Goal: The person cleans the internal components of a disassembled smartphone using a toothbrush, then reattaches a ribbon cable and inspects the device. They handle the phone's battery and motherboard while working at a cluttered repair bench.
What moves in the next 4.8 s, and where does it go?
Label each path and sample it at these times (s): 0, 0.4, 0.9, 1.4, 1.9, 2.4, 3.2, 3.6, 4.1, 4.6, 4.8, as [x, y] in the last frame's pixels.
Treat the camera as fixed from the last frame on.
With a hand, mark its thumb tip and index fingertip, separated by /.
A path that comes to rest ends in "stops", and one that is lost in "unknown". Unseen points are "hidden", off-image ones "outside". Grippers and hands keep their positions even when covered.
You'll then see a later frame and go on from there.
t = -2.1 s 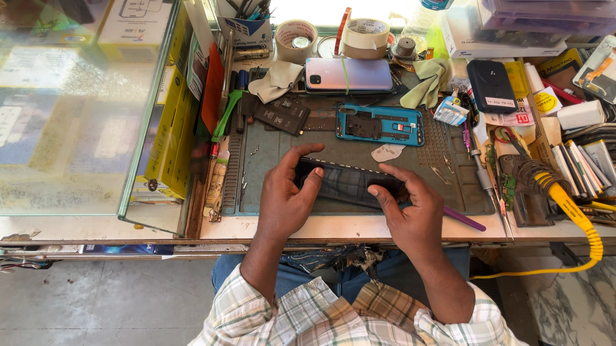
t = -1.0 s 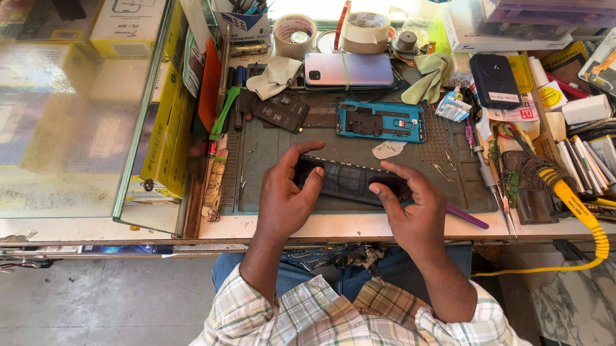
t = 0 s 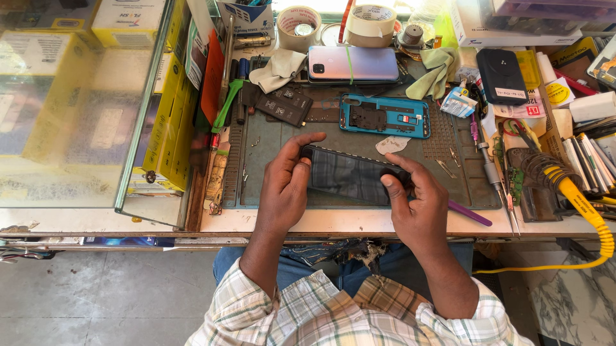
disassembled smartphone with black screen and exposed battery: [353, 177] [352, 178] [351, 179] [355, 196] [360, 216] [359, 222] [358, 220] [359, 226] [366, 229] stops
left hand: [302, 161]/[321, 137] [302, 155]/[319, 136] [300, 153]/[309, 126] [306, 192]/[313, 142] [311, 195]/[295, 153] [323, 216]/[312, 163] [324, 213]/[310, 162] [331, 224]/[321, 166] [331, 215]/[335, 181] [341, 221]/[342, 188] [340, 217]/[343, 187]
right hand: [382, 178]/[388, 158] [391, 174]/[389, 158] [364, 196]/[378, 158] [383, 206]/[393, 203] [376, 235]/[378, 240] [378, 240]/[380, 244] [374, 257]/[395, 219] [381, 267]/[400, 205] [375, 267]/[395, 199] [371, 265]/[398, 198] [369, 263]/[396, 200]

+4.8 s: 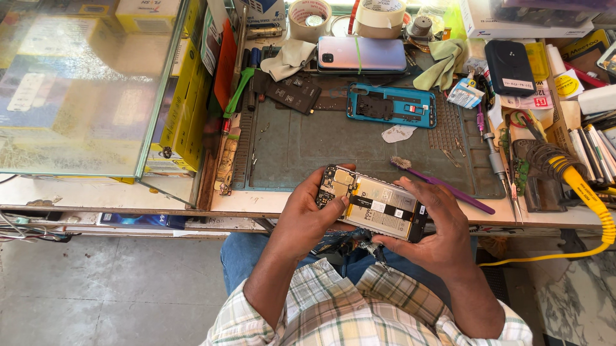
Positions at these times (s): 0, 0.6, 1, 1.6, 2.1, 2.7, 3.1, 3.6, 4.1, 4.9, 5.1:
disassembled smartphone with black screen and exposed battery: [372, 205] [372, 214] [369, 218] [362, 215] stops
left hand: [349, 196]/[352, 169] [336, 235]/[356, 161] [354, 203]/[340, 148] [368, 183]/[349, 157] stops
right hand: [376, 242]/[404, 180] [381, 257]/[400, 192] [401, 251]/[374, 206] [399, 248]/[368, 216] stops

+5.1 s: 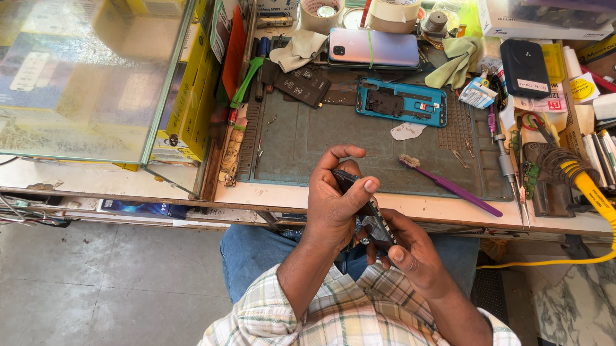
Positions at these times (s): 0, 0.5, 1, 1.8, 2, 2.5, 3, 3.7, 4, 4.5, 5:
disassembled smartphone with black screen and exposed battery: [368, 213] [368, 212] [368, 212] [368, 212] [368, 212] [376, 213] [366, 207] [372, 219] [369, 221] [369, 221] [374, 224]
left hand: [375, 181]/[361, 153] [375, 180]/[361, 153] [375, 180]/[361, 153] [376, 180]/[361, 153] [375, 181]/[361, 153] [378, 170]/[358, 138] [310, 169]/[351, 135] [335, 208]/[371, 157] [346, 218]/[375, 160] [349, 219]/[374, 160] [330, 204]/[373, 160]
right hand: [402, 249]/[368, 216] [402, 249]/[372, 212] [401, 249]/[369, 215] [401, 249]/[369, 214] [401, 249]/[370, 213] [412, 241]/[371, 216] [359, 255]/[387, 190] [373, 212]/[374, 196] [371, 215]/[381, 200] [373, 218]/[380, 200] [379, 216]/[380, 196]

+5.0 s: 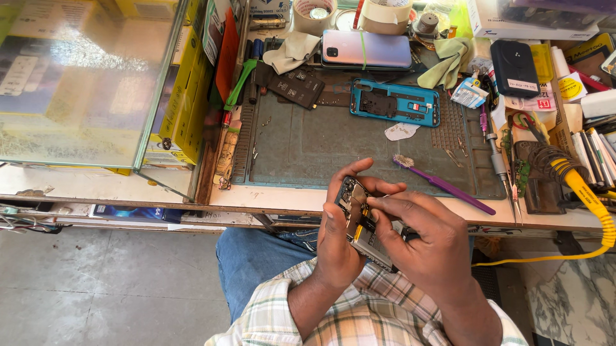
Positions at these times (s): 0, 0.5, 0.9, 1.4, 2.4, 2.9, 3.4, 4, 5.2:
disassembled smartphone with black screen and exposed battery: [369, 226] [368, 226] [370, 226] [363, 228] [369, 225] [368, 230] [370, 231] [371, 230] [364, 258]
left hand: [324, 207]/[366, 161] [329, 209]/[370, 163] [339, 221]/[372, 164] [345, 229]/[373, 170] [311, 205]/[366, 165] [316, 197]/[373, 171] [322, 195]/[378, 174] [319, 191]/[376, 170] [311, 186]/[396, 210]
right hand: [373, 217]/[374, 197] [370, 229]/[376, 217] [376, 232]/[376, 214] [365, 233]/[374, 221] [365, 237]/[374, 213] [370, 221]/[374, 194] [376, 217]/[382, 198] [372, 234]/[385, 201] [412, 251]/[416, 237]

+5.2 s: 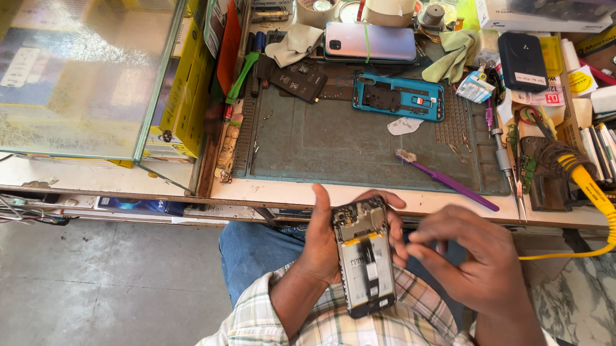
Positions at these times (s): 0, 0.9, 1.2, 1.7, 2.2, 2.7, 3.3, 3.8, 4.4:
disassembled smartphone with black screen and exposed battery: [364, 258] [372, 270] [373, 272] [374, 275] [375, 275] [375, 273] [375, 276] [374, 274] [372, 272]
left hand: [310, 184]/[397, 208] [344, 196]/[406, 218] [343, 196]/[406, 220] [348, 199]/[407, 226] [348, 197]/[409, 226] [345, 195]/[411, 223] [349, 199]/[410, 225] [341, 196]/[409, 222] [334, 195]/[403, 215]
right hand: [413, 251]/[417, 237] [394, 224]/[391, 221] [395, 225]/[394, 222] [394, 224]/[398, 223] [400, 225]/[400, 224] [394, 227]/[395, 221] [394, 225]/[395, 226] [398, 225]/[394, 222] [389, 232]/[388, 220]

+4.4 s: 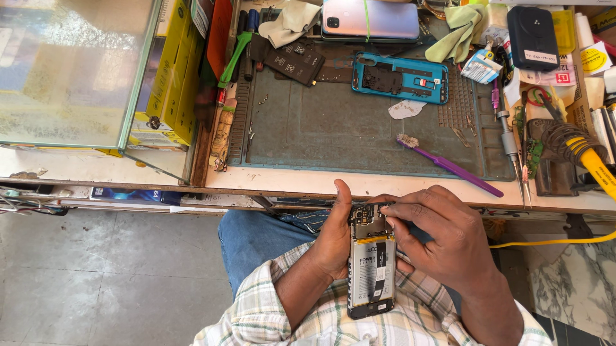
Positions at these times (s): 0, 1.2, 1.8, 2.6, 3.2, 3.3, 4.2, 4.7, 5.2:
left hand: [334, 182]/[405, 202] [335, 189]/[413, 200] [343, 191]/[413, 197] [339, 190]/[410, 195] [338, 189]/[411, 195] [338, 189]/[412, 195] [331, 190]/[399, 195] [337, 190]/[406, 197] [339, 189]/[405, 198]
right hand: [390, 220]/[390, 208] [460, 178]/[460, 167] [491, 136]/[494, 126] [472, 121]/[478, 119] [469, 118]/[480, 117] [469, 118]/[479, 115] [468, 126]/[478, 122] [465, 118]/[479, 118] [482, 114]/[486, 108]

